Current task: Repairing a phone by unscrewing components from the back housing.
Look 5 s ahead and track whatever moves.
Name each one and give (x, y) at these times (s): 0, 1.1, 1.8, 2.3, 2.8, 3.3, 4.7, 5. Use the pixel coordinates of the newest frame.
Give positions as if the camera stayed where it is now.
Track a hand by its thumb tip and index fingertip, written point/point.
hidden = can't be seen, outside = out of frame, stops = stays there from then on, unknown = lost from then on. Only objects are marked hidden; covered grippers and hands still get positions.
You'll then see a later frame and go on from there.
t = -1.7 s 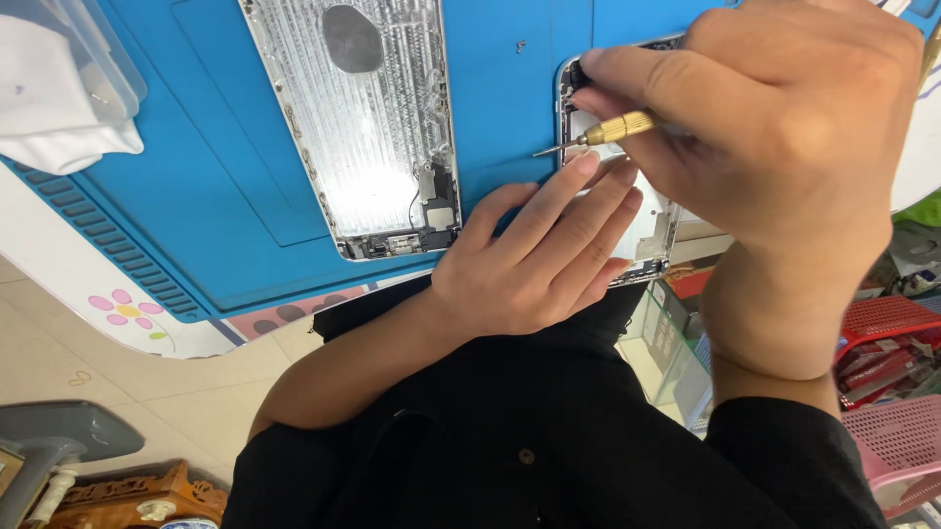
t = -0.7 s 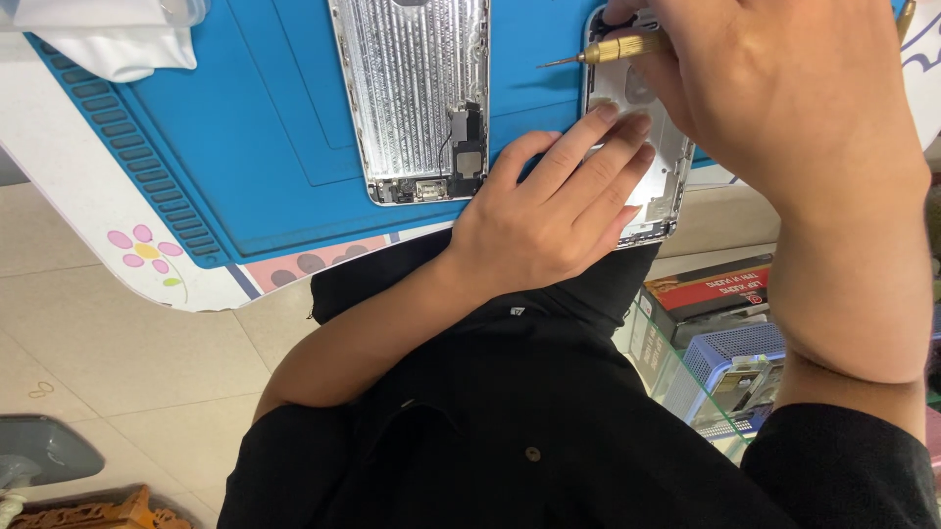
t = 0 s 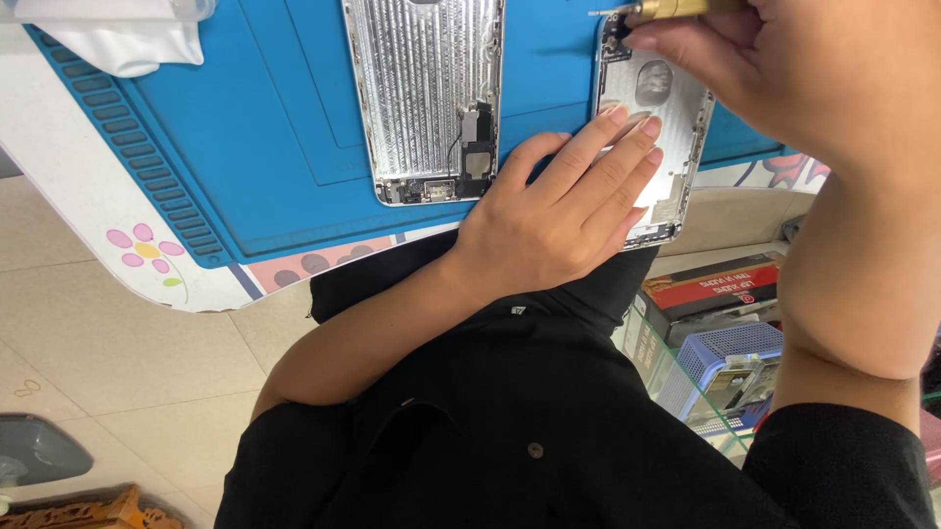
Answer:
silver phone back housing: (650, 125) (655, 125) (650, 128) (642, 124) (633, 124) (644, 121) (657, 155) (653, 166)
gold precision screwdriver: (679, 7) hidden hidden (807, 98) (787, 108) (795, 108) (736, 260) (740, 268)
left hand: (624, 206)/(637, 150) (624, 203)/(638, 151) (623, 204)/(637, 151) (619, 197)/(650, 147) (626, 200)/(643, 150) (636, 194)/(650, 146) (657, 245)/(677, 176) (654, 286)/(674, 192)

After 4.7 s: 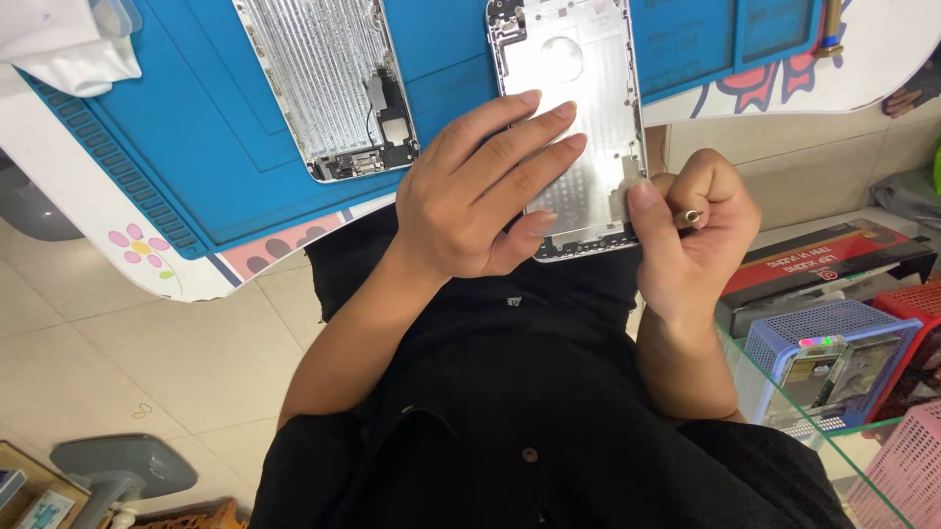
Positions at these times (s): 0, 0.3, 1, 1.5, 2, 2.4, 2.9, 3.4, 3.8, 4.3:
silver phone back housing: (570, 121) (568, 131) (577, 146) (562, 137) (532, 99) (553, 101) (512, 101) (520, 143) (498, 154) (498, 164)
gold precision screwdriver: (688, 219) (692, 226) (722, 229) (683, 236) (669, 190) (677, 147) (731, 156) (738, 69) (676, 46) (667, 73)
left hand: (560, 204)/(576, 135) (566, 246)/(576, 151) (520, 200)/(566, 157) (460, 181)/(465, 139) (445, 87)/outside (563, 26)/outside outside (451, 108)/(519, 14) (418, 98)/(509, 59) (407, 136)/(511, 113)
right hand: (639, 185)/(685, 230) (641, 191)/(691, 237) (667, 197)/(717, 236) (639, 193)/(691, 235) (611, 156)/(659, 182) (628, 141)/(649, 150) (702, 148)/(686, 159) (702, 36)/(727, 6) (650, 33)/outside (621, 65)/outside

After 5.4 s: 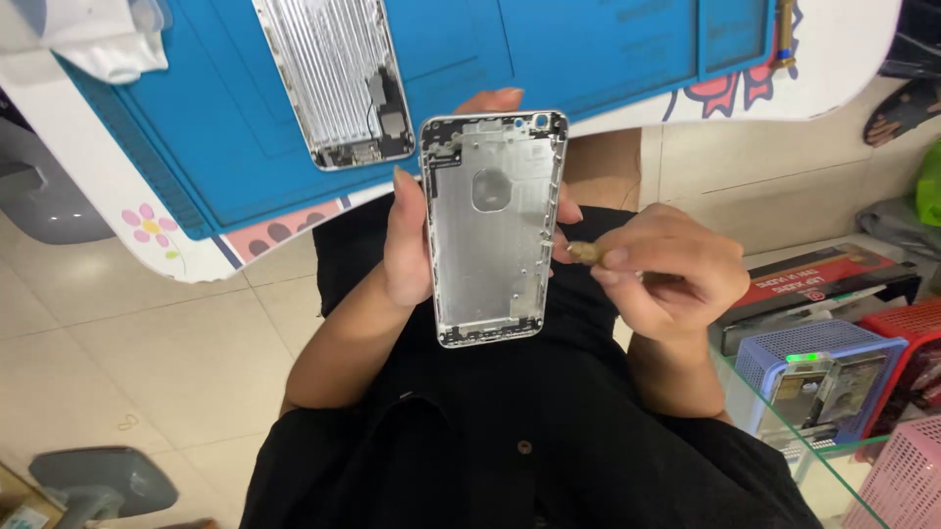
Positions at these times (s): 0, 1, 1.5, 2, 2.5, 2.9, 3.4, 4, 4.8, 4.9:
silver phone back housing: (493, 228) (521, 386) (522, 366) (505, 311) (482, 291) (476, 312) (480, 355) (502, 380) (471, 401) (469, 406)
gold precision screwdriver: (603, 257) (613, 413) (632, 411) (627, 168) (557, 70) (577, 84) (577, 84) (577, 84) (577, 84) hidden
gold screwdriver with blue band: (785, 23) (785, 23) (785, 23) (785, 23) (785, 23) (785, 23) outside outside (614, 389) (609, 403)
left hand: (392, 179)/(509, 103) (454, 334)/(550, 303) (454, 323)/(535, 285) (421, 257)/(505, 230) (407, 233)/(489, 202) (397, 257)/(481, 220) (388, 299)/(480, 257) (415, 314)/(507, 284) (389, 362)/(483, 293) (385, 371)/(495, 313)
right hand: (603, 251)/(632, 248) (622, 384)/(627, 368) (620, 388)/(627, 367) (612, 151)/(627, 132) (582, 64)/(584, 44) (829, 38)/outside (799, 18)/outside (838, 12)/outside (631, 420)/(627, 375) (641, 449)/(618, 384)

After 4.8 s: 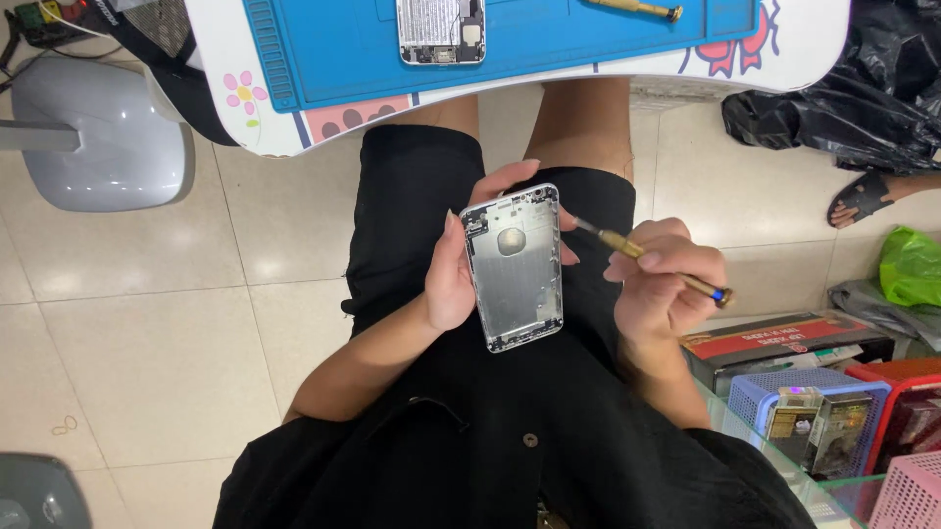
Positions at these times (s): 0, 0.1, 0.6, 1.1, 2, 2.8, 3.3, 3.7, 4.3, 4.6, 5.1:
silver phone back housing: (515, 267) (515, 266) (517, 241) (518, 236) (513, 229) (505, 229) (508, 224) (507, 226) stops
gold screwdriver with blue band: (647, 259) (638, 251) (591, 173) (593, 166) (565, 162) (539, 157) (535, 154) (552, 158) (532, 149) (525, 147) (527, 143)
left hand: (450, 206)/(534, 169) (447, 211)/(543, 188) (447, 202)/(542, 189) (449, 195)/(542, 186) (479, 205)/(539, 178) (442, 189)/(533, 170) (467, 200)/(530, 168) (463, 196)/(535, 171) (462, 198)/(538, 173) (457, 199)/(534, 173) (445, 194)/(530, 172)
right hand: (665, 277)/(656, 254) (677, 292)/(650, 254) (615, 256)/(612, 227) (616, 248)/(614, 214) (578, 214)/(590, 189) (566, 217)/(573, 187) (567, 215)/(573, 188) (567, 226)/(554, 195) (570, 219)/(569, 180) (570, 218)/(569, 180) (574, 222)/(579, 203)

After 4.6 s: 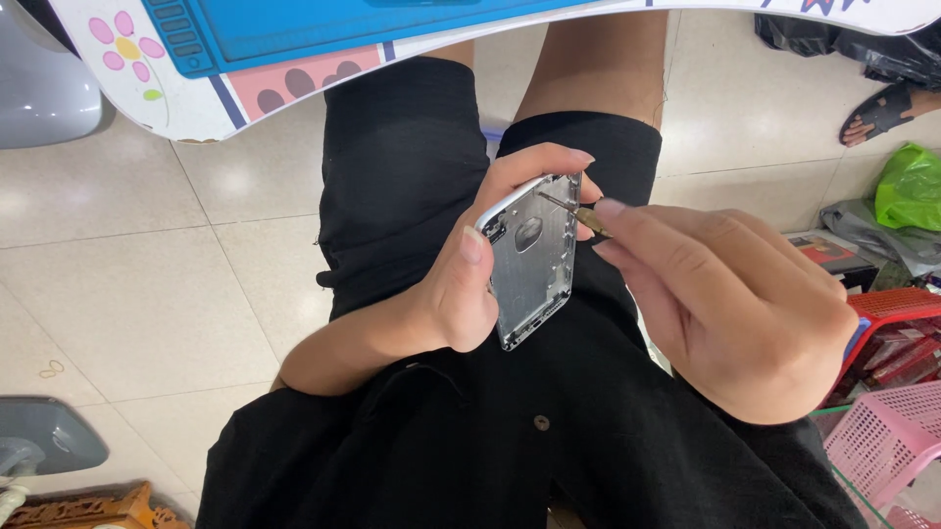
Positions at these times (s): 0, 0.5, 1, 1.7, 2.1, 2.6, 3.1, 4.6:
silver phone back housing: (531, 259) (524, 258) (530, 257) (528, 254) (529, 251) (530, 246) (526, 247) (525, 235)
gold screwdriver with blue band: (600, 225) (614, 233) (567, 253) (564, 250) (562, 247) (568, 241) (564, 231) (559, 225)
left hand: (465, 229)/(565, 167) (448, 218)/(560, 166) (456, 233)/(564, 168) (458, 228)/(562, 164) (460, 223)/(561, 161) (472, 217)/(568, 161) (465, 220)/(569, 158) (456, 216)/(562, 146)
right hand: (615, 241)/(623, 199) (623, 255)/(638, 240) (565, 275)/(590, 237) (561, 263)/(593, 234) (560, 256)/(591, 232) (566, 252)/(592, 229) (580, 247)/(573, 215) (578, 283)/(551, 235)

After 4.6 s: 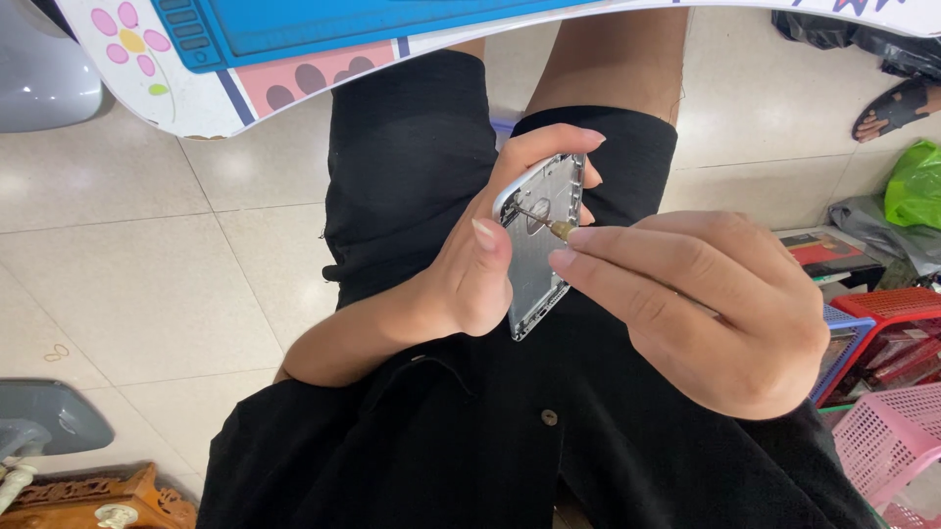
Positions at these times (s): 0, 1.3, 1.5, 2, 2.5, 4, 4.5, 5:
silver phone back housing: (540, 244) (532, 199) (539, 181) (548, 167) (545, 204) (544, 246) (555, 232) (556, 228)
gold screwdriver with blue band: (576, 235) hidden hidden outside outside hidden hidden hidden
left hand: (471, 227)/(578, 149) (446, 142)/(558, 101) (456, 119)/(561, 94) (468, 97)/(569, 85) (471, 142)/(569, 107) (467, 189)/(571, 135) (475, 166)/(576, 127) (470, 158)/(577, 120)

